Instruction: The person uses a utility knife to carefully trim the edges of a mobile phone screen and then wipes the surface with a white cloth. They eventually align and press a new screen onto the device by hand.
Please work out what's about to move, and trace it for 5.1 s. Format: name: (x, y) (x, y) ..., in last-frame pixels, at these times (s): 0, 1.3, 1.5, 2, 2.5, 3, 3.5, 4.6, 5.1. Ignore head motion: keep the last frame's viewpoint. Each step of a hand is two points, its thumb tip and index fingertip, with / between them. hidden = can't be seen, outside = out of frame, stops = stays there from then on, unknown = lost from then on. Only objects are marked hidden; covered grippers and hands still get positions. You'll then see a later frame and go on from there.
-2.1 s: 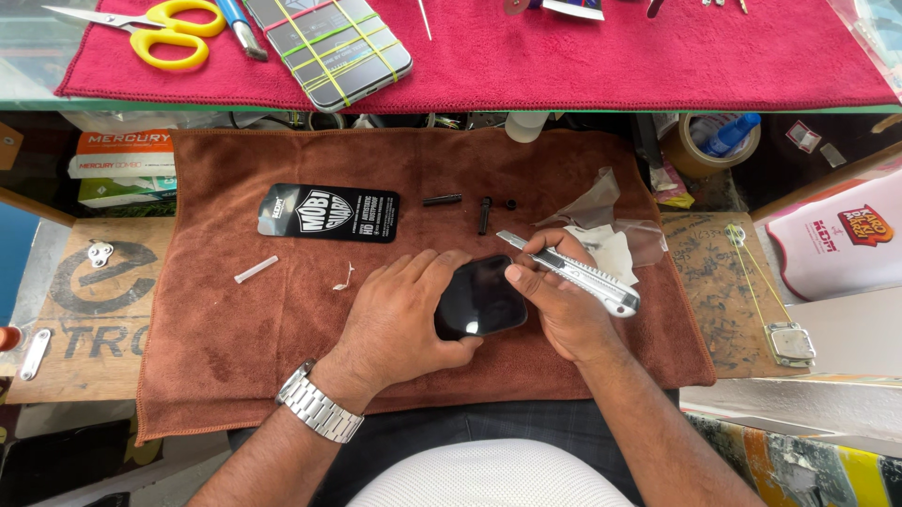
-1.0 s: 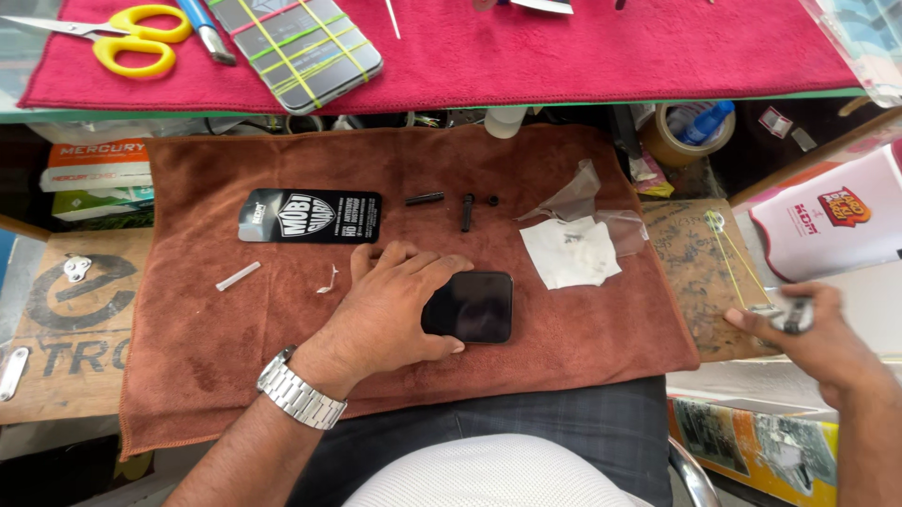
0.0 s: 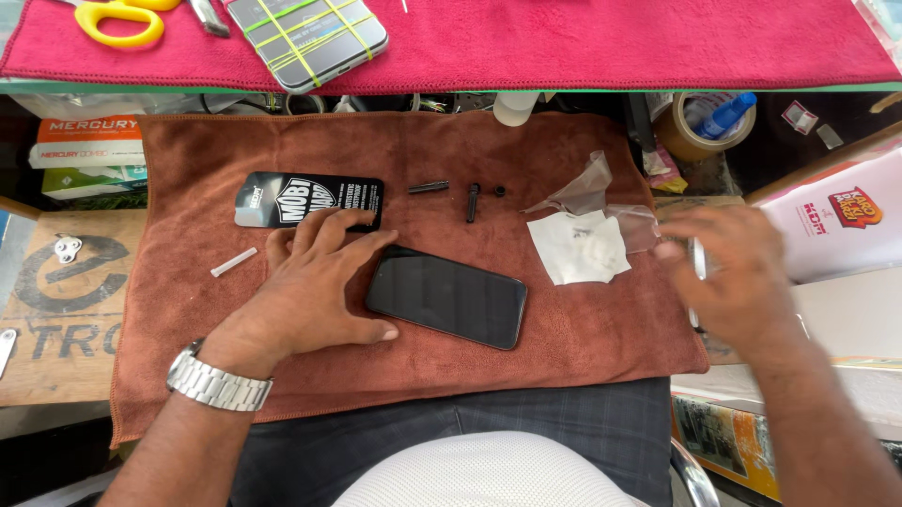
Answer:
black smartphone: (445, 297) (433, 304) (430, 306) (425, 309) (429, 306) (434, 302) (436, 303) (439, 302) (446, 312)
white wiping cloth: (578, 246) (499, 315) (494, 299) (377, 259) (368, 305) (486, 304) (516, 301) (417, 314) (529, 306)
left hand: (388, 343)/(397, 230) (388, 361)/(373, 261) (385, 365)/(374, 264) (380, 369)/(362, 255) (375, 375)/(371, 266) (383, 366)/(374, 265) (385, 365)/(377, 266) (386, 369)/(379, 264) (404, 376)/(407, 268)
right hand: (662, 247)/(661, 227) (513, 319)/(510, 299) (508, 303)/(502, 278) (395, 298)/(370, 277) (387, 352)/(365, 344) (497, 344)/(479, 334) (532, 334)/(509, 320) (413, 362)/(392, 341) (547, 336)/(519, 313)

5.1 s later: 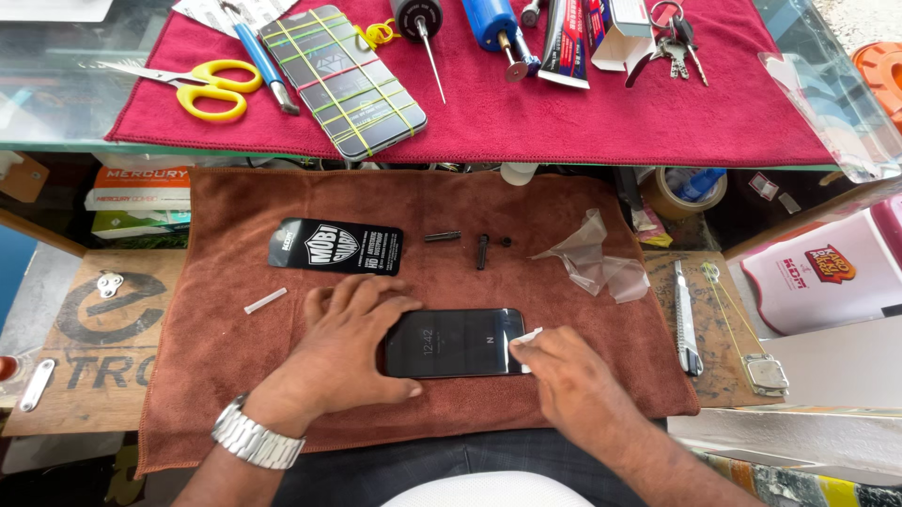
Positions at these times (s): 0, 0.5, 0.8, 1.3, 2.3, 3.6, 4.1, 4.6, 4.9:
white wiping cloth: (526, 342) (593, 272) stops
left hand: (412, 403)/(418, 302) (427, 387)/(442, 295) (425, 386)/(437, 296) (384, 379)/(381, 281) (389, 390)/(391, 302) (423, 384)/(411, 295) (452, 379)/(442, 304) (451, 378)/(441, 304) (439, 378)/(430, 289)
right hand: (543, 370)/(518, 348) (537, 317)/(533, 281) (499, 354)/(507, 292) (504, 375)/(512, 289) (514, 381)/(506, 297) (508, 374)/(504, 298) (506, 375)/(503, 299) (510, 368)/(496, 287) (504, 368)/(496, 292)

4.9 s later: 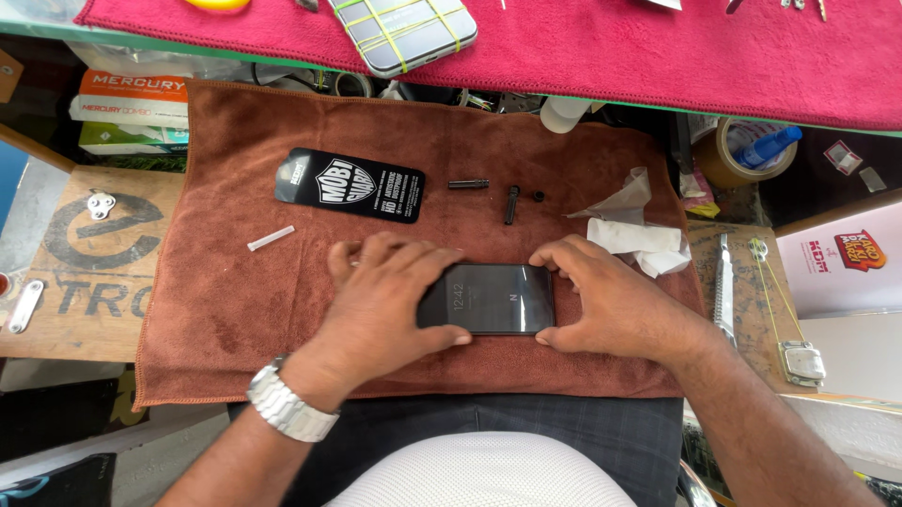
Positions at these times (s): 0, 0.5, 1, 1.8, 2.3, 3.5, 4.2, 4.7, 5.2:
left hand: (465, 349)/(460, 251) (404, 347)/(405, 265) (402, 345)/(402, 267) (403, 344)/(403, 268) (404, 344)/(404, 266) (404, 354)/(404, 266) stops
right hand: (537, 343)/(532, 259) (528, 342)/(525, 259) (528, 346)/(525, 261) (530, 345)/(526, 263) (529, 346)/(525, 264) (526, 348)/(517, 257) (495, 340)/(464, 260) (497, 339)/(467, 256) (530, 347)/(529, 242)

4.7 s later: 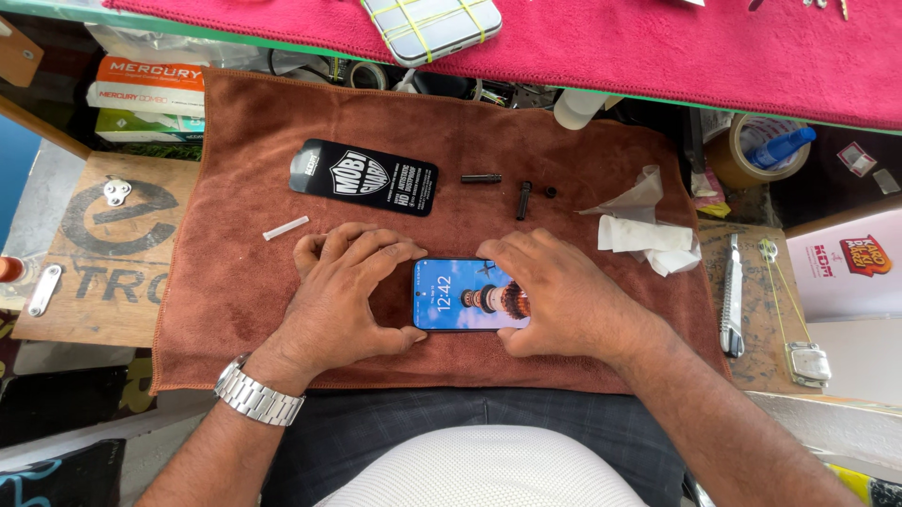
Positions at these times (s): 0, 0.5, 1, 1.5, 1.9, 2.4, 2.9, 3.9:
black smartphone: (489, 294) (486, 295) (523, 288) stops
left hand: (417, 343)/(422, 256) (418, 347)/(421, 257) (479, 410)/(491, 355) (472, 304)/(479, 216) (474, 311)/(478, 224) (481, 323)/(479, 225) stops
right hand: (513, 334)/(485, 251) (544, 342)/(545, 239) (561, 277)/(566, 240) (595, 384)/(581, 350) (588, 367)/(573, 343) (589, 374)/(574, 354) (599, 372)/(581, 352) (591, 379)/(568, 359)

